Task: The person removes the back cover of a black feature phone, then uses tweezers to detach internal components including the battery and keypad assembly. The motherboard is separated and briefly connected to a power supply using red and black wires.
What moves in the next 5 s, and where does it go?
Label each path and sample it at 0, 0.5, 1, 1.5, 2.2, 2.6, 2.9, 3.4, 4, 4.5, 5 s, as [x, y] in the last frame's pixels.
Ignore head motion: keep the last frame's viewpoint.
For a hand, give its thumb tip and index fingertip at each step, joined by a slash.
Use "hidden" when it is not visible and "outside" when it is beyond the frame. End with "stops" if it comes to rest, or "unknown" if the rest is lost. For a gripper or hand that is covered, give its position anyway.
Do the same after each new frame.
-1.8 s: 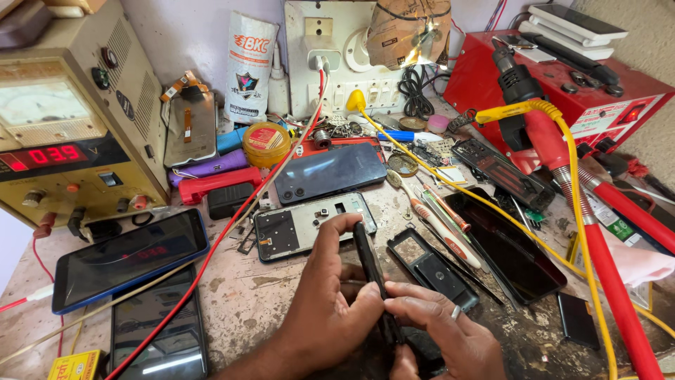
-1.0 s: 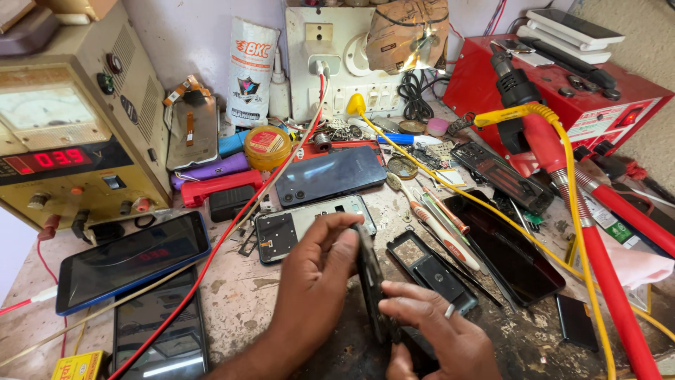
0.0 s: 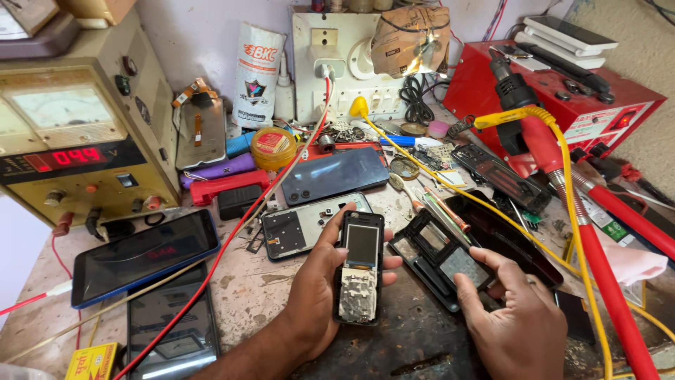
black feature phone body with screen and circuit board: [360, 268] [358, 261] [402, 252] [407, 259] [374, 246] [374, 248] [372, 249] [373, 248] [371, 250] [371, 252] [378, 253]
flat silver metal pry tool: hidden hidden hidden hidden [499, 294] [496, 297] [490, 283] [522, 257] [472, 310] [465, 329] [458, 310]
left hand: [343, 248]/[355, 202] [336, 231]/[349, 195] [395, 282]/[394, 227] [402, 292]/[410, 252] [395, 286]/[379, 232] [394, 287]/[380, 232] [394, 285]/[378, 228] [389, 277]/[384, 228] [386, 276]/[383, 233] [392, 274]/[393, 241] [392, 279]/[384, 229]
right hand: [463, 281]/[482, 254] [445, 288]/[447, 279] [424, 284]/[427, 251] [429, 280]/[426, 254] [513, 297]/[516, 292] [503, 300]/[504, 285] [489, 288]/[494, 271] [519, 285]/[537, 235] [444, 308]/[459, 300] [440, 310]/[448, 310] [453, 314]/[465, 306]

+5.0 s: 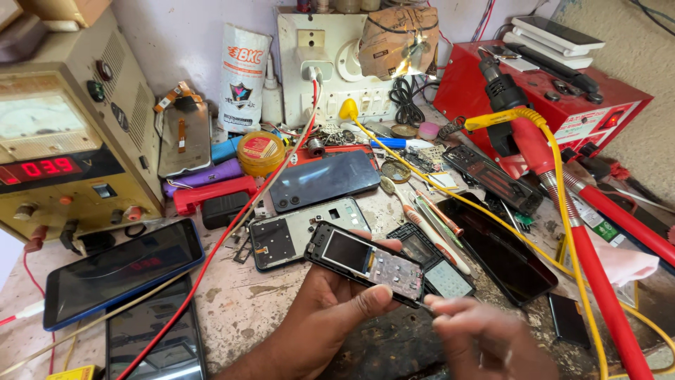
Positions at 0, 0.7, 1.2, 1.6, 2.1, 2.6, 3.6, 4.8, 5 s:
black feature phone body with screen and circuit board: [366, 264] [378, 274] [381, 277] [384, 281] [386, 277] [391, 285] [376, 280] stops
flat silver metal pry tool: [448, 320] [483, 258] [463, 248] [456, 253] [464, 254] [456, 243] [463, 320] [472, 220] [467, 223]
left hand: [381, 292]/[372, 238] [396, 309]/[397, 251] [397, 317]/[401, 253] [400, 321]/[403, 254] [400, 316]/[405, 255] [402, 321]/[410, 267] [400, 321]/[386, 267] [348, 258]/[391, 269] [342, 248]/[397, 273]
right hand: [443, 324]/[456, 317] [451, 269]/[459, 255] [447, 261]/[449, 248] [447, 258]/[444, 247] [436, 264]/[443, 248] [436, 257]/[439, 246] [426, 313]/[436, 307] [446, 226]/[449, 213] [441, 228]/[445, 215]

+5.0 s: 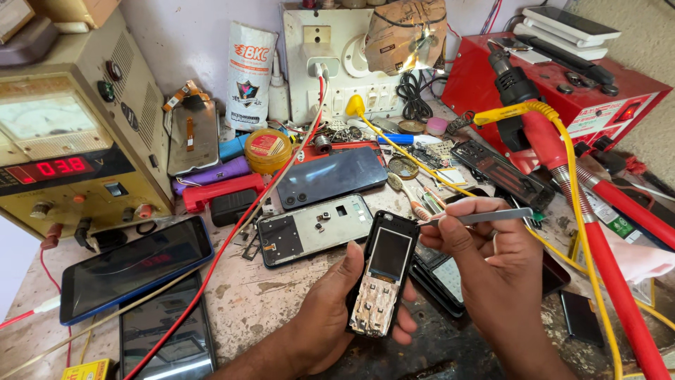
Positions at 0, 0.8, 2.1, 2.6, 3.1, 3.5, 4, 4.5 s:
black feature phone body with screen and circuit board: [383, 274] [383, 279] [385, 281] [383, 278] [383, 271] [380, 261] stops
flat silver metal pry tool: [476, 217] [464, 222] [473, 186] [469, 237] [466, 245] [488, 279] [454, 299] [449, 307]
left hand: [349, 244]/[405, 269] [356, 245]/[405, 264] [370, 247]/[399, 271] [370, 248]/[401, 266] [364, 248]/[402, 261] [365, 254]/[383, 231] [367, 260]/[364, 222] [371, 265]/[362, 225]
right hand: [449, 222]/[453, 209] [456, 223]/[450, 217] [454, 205]/[444, 195] [424, 253]/[421, 238] [435, 244]/[427, 229] [455, 266]/[433, 263] [435, 290]/[429, 278] [422, 296]/[425, 280]

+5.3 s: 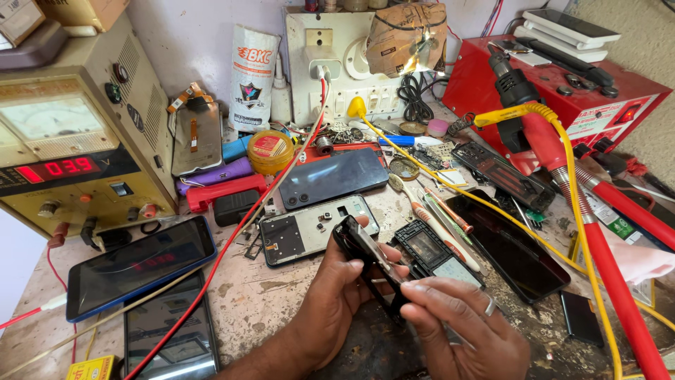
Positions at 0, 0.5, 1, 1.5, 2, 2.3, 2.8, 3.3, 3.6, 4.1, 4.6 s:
black feature phone body with screen and circuit board: [371, 266] [366, 266] [370, 298] [381, 298] [385, 300] [383, 297] [384, 299] [385, 299] [387, 300] [393, 307] [388, 306]
flat silver metal pry tool: [443, 319] [432, 335] [466, 246] [476, 247] [480, 248] [474, 253] [462, 256] [467, 267] [457, 259] [459, 243] [459, 256]
left hand: [354, 261]/[366, 220] [354, 253]/[368, 230] [370, 270]/[412, 262] [376, 266]/[420, 273] [377, 265]/[415, 293] [405, 310]/[420, 273] [411, 321]/[426, 277] [413, 320]/[413, 304] [417, 326]/[413, 313] [420, 337]/[414, 320] [416, 326]/[419, 303]
right hand: [406, 301]/[413, 283] [393, 310]/[401, 294] [453, 247]/[445, 237] [459, 250]/[446, 243] [462, 254]/[445, 254] [462, 258]/[446, 260] [447, 264]/[446, 250] [442, 271]/[446, 255] [438, 267]/[438, 255] [450, 248]/[445, 244] [451, 261]/[445, 266]

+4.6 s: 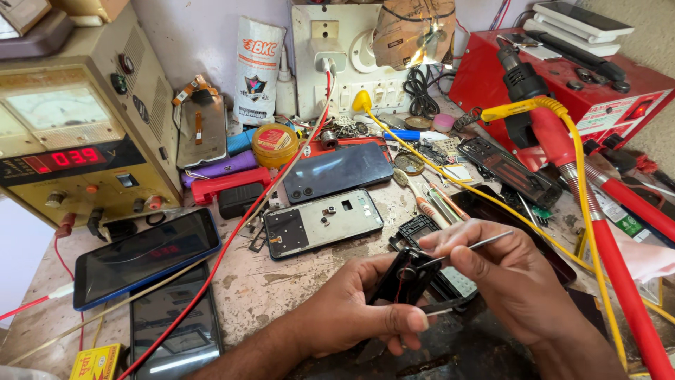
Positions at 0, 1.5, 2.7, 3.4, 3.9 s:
black feature phone body with screen and circuit board: [392, 299] [385, 284] [388, 286] [391, 290] [393, 297]
flat silver metal pry tool: [465, 249] [433, 341] stops
black tweezers: hidden [539, 293] [497, 270] [491, 264] [478, 256]
left hand: [421, 319]/[423, 296] [409, 290]/[420, 253] [418, 298]/[425, 256] [426, 309]/[429, 265] [422, 316]/[438, 273]
right hand: [457, 255]/[450, 259] [500, 304]/[507, 296] [479, 262]/[493, 263] [477, 254]/[488, 257] [486, 249]/[492, 246]

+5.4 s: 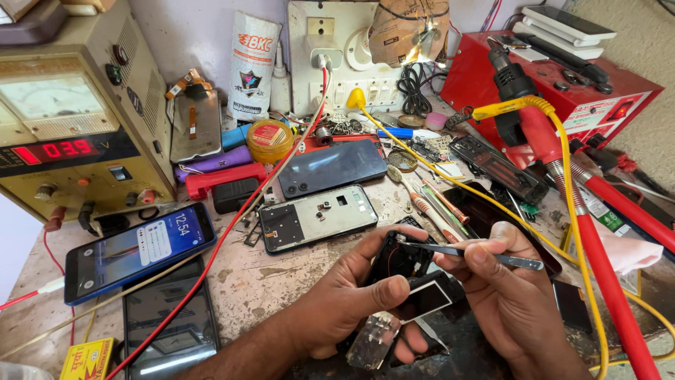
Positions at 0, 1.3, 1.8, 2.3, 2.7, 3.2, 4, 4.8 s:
black feature phone body with screen and circuit board: [392, 296] [387, 289] [382, 295] [381, 295] [381, 298] [381, 298] [381, 300] [371, 278]
black tweezers: [472, 254] [479, 254] [493, 243] [523, 229] [498, 238] [492, 239] [486, 231] [413, 309]
left hand: [403, 283]/[422, 238] [403, 273]/[407, 224] [362, 229]/[413, 241] [364, 229]/[402, 224] [369, 229]/[405, 235] [375, 232]/[408, 238] [375, 232]/[408, 239] [346, 223]/[376, 242]
right hand: [479, 250]/[488, 248] [490, 245]/[483, 246] [497, 224]/[456, 199] [490, 228]/[471, 213] [454, 246]/[464, 232] [449, 246]/[457, 233] [459, 237]/[461, 224] [365, 359]/[405, 304]

